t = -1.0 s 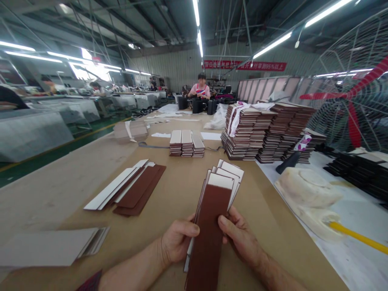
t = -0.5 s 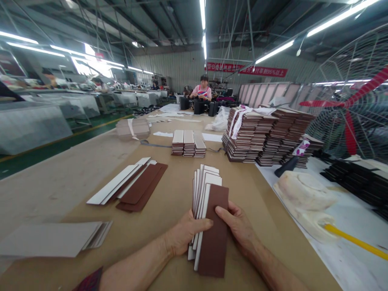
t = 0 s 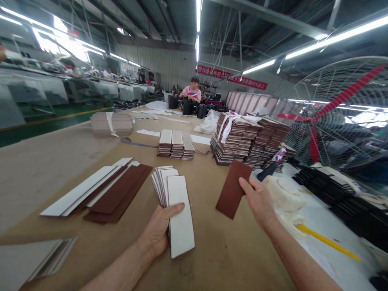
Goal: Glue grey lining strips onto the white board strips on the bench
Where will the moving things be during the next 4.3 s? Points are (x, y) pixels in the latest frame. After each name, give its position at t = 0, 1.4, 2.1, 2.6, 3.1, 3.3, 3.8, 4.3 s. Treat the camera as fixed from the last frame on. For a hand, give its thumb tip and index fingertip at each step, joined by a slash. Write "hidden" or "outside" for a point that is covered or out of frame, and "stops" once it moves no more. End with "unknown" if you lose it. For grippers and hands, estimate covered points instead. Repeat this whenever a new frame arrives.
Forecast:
white board strip: (181, 215) (238, 193) (230, 189) stops
white board strip: hidden (181, 205) (187, 211) (203, 205) (230, 213) (235, 210) (237, 213) (237, 213)
white board strip: hidden hidden hidden (184, 204) (176, 200) (186, 206) (199, 212) (245, 249)
white board strip: hidden hidden hidden hidden hidden hidden (185, 191) (180, 199)
left hand: (187, 206)/(188, 202) (186, 199)/(190, 203) (192, 215)/(190, 208) (193, 209)/(193, 206) (176, 202)/(182, 198) (185, 209)/(187, 204) (196, 218)/(195, 207) (183, 209)/(188, 202)

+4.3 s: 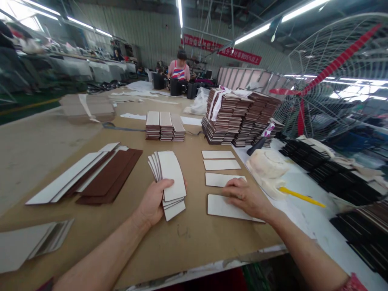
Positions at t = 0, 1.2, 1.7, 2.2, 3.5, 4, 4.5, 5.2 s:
stack of white board strips: (169, 182) (168, 181) (169, 183) (176, 178) (126, 183) (100, 187) (117, 184) (85, 185)
white board strip: (233, 209) (230, 198) stops
white board strip: (172, 175) (243, 232) (235, 235) (232, 226) (188, 227) stops
white board strip: hidden (170, 173) (172, 176) (182, 173) (169, 151) stops
white board strip: hidden hidden hidden hidden (133, 172) (167, 166) (162, 164) (167, 166)
white board strip: hidden hidden hidden hidden hidden (86, 182) (115, 176) (162, 181)
left hand: (176, 183)/(181, 177) (175, 181)/(181, 178) (177, 185)/(182, 180) (187, 188)/(186, 181) (141, 180)/(138, 176) (107, 178)/(115, 171) (128, 177)/(126, 173) (92, 176)/(105, 169)
right hand: (229, 198)/(222, 195) (241, 214)/(232, 210) (231, 232)/(226, 208) (222, 211)/(215, 194) (153, 152)/(153, 157) (163, 155)/(162, 156) (157, 172)/(154, 169) (160, 164)/(157, 163)

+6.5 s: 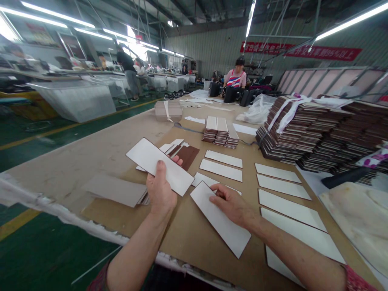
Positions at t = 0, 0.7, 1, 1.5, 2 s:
stack of white board strips: (159, 167) (180, 196) (190, 211) (203, 257) (204, 263)
white board strip: (220, 218) (205, 214) (213, 223) stops
right hand: (210, 198)/(208, 195) (206, 226)/(202, 202) (211, 221)/(206, 214) (219, 261)/(210, 244) (227, 245)/(218, 232)

